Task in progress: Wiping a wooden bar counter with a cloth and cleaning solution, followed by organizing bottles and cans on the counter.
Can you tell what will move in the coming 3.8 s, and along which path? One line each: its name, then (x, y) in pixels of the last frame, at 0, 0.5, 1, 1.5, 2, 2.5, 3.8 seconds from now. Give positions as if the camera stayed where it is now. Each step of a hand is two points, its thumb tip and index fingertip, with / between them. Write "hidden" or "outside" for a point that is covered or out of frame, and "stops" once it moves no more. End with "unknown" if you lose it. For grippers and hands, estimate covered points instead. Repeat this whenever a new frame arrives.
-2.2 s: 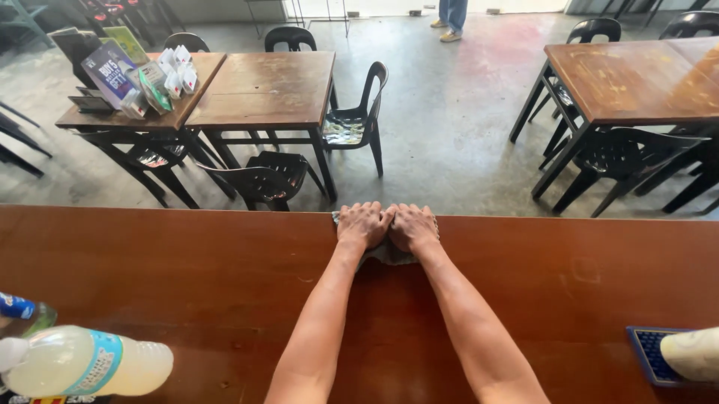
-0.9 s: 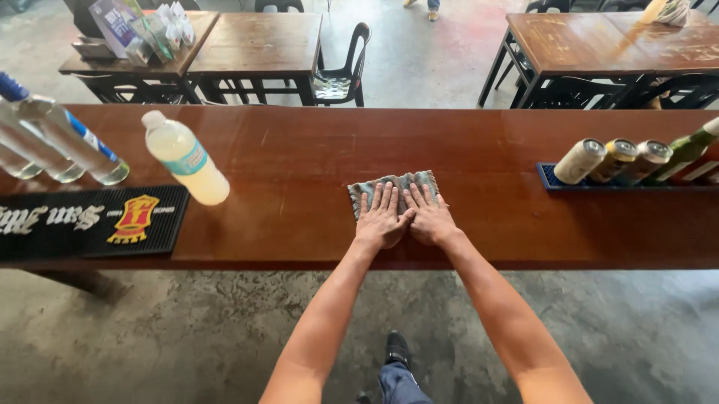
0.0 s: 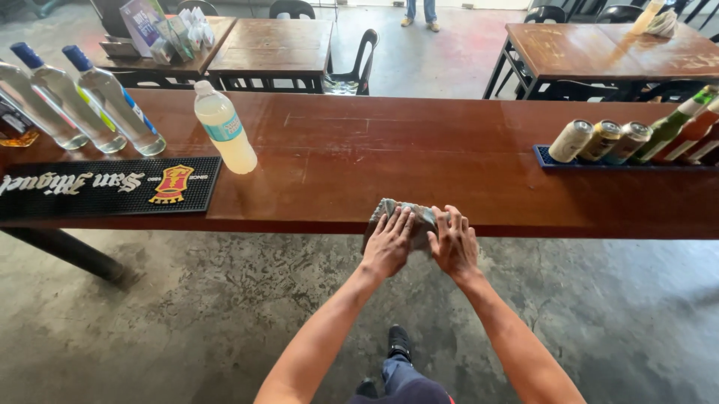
gray cleaning cloth: (411, 226) (409, 213) (419, 188) (423, 144) (421, 129) (424, 122) (455, 206)
left hand: (409, 240)/(410, 214) (415, 209)/(408, 188) (417, 179)/(409, 158) (423, 128)/(414, 111) (419, 101)/(412, 99) (422, 107)/(415, 94) (454, 210)/(442, 187)
right hand: (430, 234)/(436, 209) (438, 191)/(432, 182) (421, 180)/(425, 159) (427, 130)/(430, 113) (423, 103)/(423, 106) (426, 107)/(426, 94) (459, 212)/(459, 190)

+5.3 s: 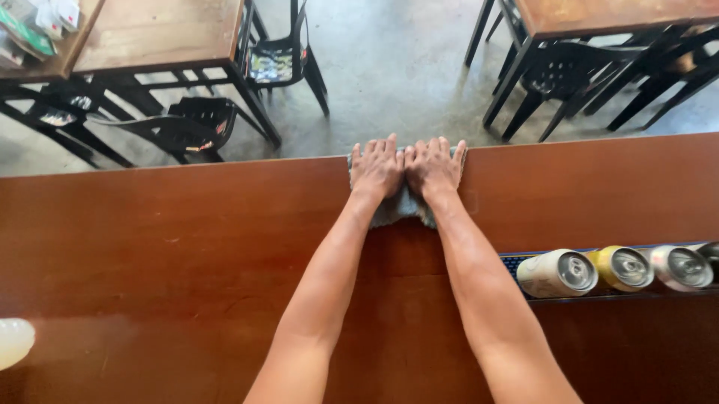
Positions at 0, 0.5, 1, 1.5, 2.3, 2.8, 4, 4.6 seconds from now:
gray cleaning cloth: (404, 191) (409, 194) (407, 244) (404, 337) outside outside (136, 325) (165, 224)
left hand: (400, 153)/(391, 134) (404, 170)/(392, 143) (402, 237)/(386, 202) (398, 341)/(383, 298) outside outside (122, 316)/(107, 274) (151, 201)/(133, 174)
right hand: (410, 149)/(421, 142) (409, 166)/(419, 140) (408, 226)/(418, 192) (404, 324)/(416, 284) outside/(364, 363) outside/(204, 387) (129, 305)/(143, 267) (153, 197)/(162, 170)

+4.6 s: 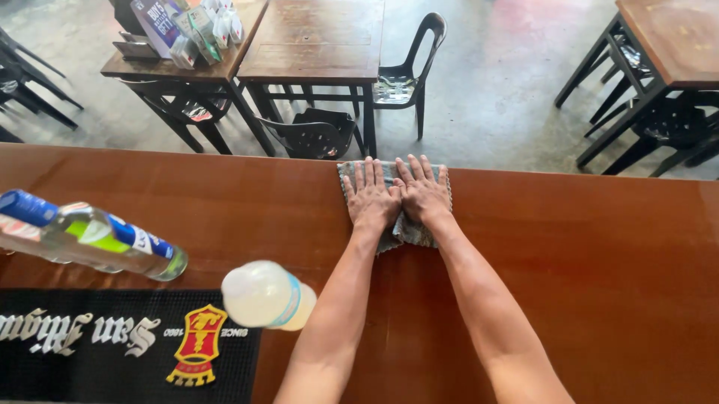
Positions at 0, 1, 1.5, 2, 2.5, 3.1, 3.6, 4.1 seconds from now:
gray cleaning cloth: (397, 206) (393, 226) (395, 281) (391, 326) (356, 364) (302, 352) (353, 350) (465, 364)
plastic bottle of yellowish liquid with teal label: (270, 296) (270, 296) (270, 296) (270, 296) (270, 296) (267, 295) outside outside
left hand: (394, 183)/(374, 159) (385, 240)/(376, 207) (371, 338)/(363, 296) outside/(343, 390) outside outside outside outside
right hand: (396, 180)/(399, 158) (392, 236)/(406, 208) (379, 333)/(398, 297) outside outside (240, 327)/(285, 279) outside outside

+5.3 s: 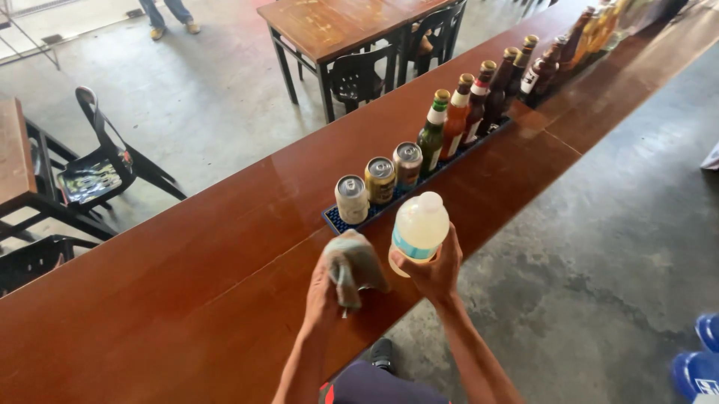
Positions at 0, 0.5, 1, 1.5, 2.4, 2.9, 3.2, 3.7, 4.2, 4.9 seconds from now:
gray cleaning cloth: (354, 269) (414, 229) (434, 214) (423, 224) stops
plastic bottle of yellowish liquid with teal label: (418, 233) (450, 192) (482, 175) (476, 182) stops
cream-colored can: (352, 199) (352, 199) (352, 199) (352, 199) (324, 210) (235, 268) (131, 336) (86, 374) outside outside
gold can: (380, 180) (380, 180) (380, 180) (380, 180) (343, 193) (267, 248) (205, 292) (149, 338) (29, 399) outside
left hand: (328, 262)/(347, 247) (412, 210)/(418, 202) (456, 206)/(445, 192) (399, 207)/(388, 202) (330, 212)/(321, 190) (241, 271)/(236, 245) (148, 344)/(134, 306) (89, 378)/(93, 334) outside outside
right hand: (394, 249)/(426, 215) (431, 202)/(460, 173) (471, 192)/(501, 150) (484, 192)/(524, 146) (344, 196)/(333, 178) (271, 254)/(257, 231) (202, 308)/(193, 275) (146, 355)/(141, 317) outside/(12, 375) outside

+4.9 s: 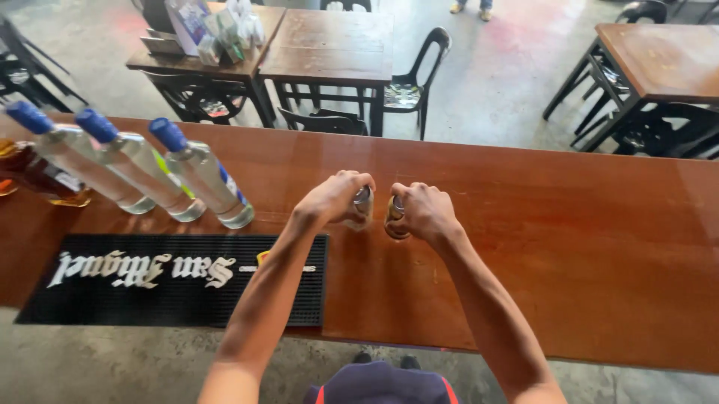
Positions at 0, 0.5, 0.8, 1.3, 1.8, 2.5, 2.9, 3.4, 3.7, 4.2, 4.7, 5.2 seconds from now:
cream-colored can: (358, 208) (331, 209) (331, 212) (328, 210) stops
gold can: (397, 217) (368, 211) (366, 212) (362, 208) (355, 209) stops
left hand: (358, 220)/(370, 189) (330, 223)/(341, 187) (328, 223)/(343, 195) (343, 224)/(350, 172) (435, 239)/(432, 177) (576, 267)/(567, 225) (656, 270)/(658, 233) outside outside outside outside outside
right hand: (397, 223)/(400, 196) (360, 223)/(370, 196) (358, 220)/(368, 195) (349, 233)/(363, 176) (427, 237)/(447, 177) (554, 262)/(572, 209) (648, 268)/(677, 228) outside outside outside outside outside

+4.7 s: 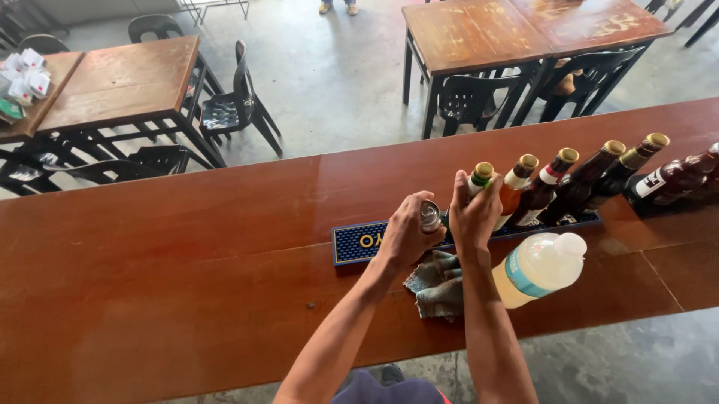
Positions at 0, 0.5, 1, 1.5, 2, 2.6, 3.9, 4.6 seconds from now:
silver and teal can: (428, 219) (330, 231) (141, 283) (11, 297) outside outside outside outside
green glass beer bottle: (473, 196) (384, 207) (213, 250) (73, 270) outside outside stops
left hand: (442, 230)/(430, 195) (351, 238)/(333, 205) (170, 283)/(142, 258) (46, 302)/(19, 268) outside outside outside (88, 307)/(99, 271)
right hand: (459, 174)/(479, 175) (370, 188)/(386, 189) (191, 225)/(212, 221) (43, 248)/(68, 239) outside outside outside (125, 283)/(186, 249)

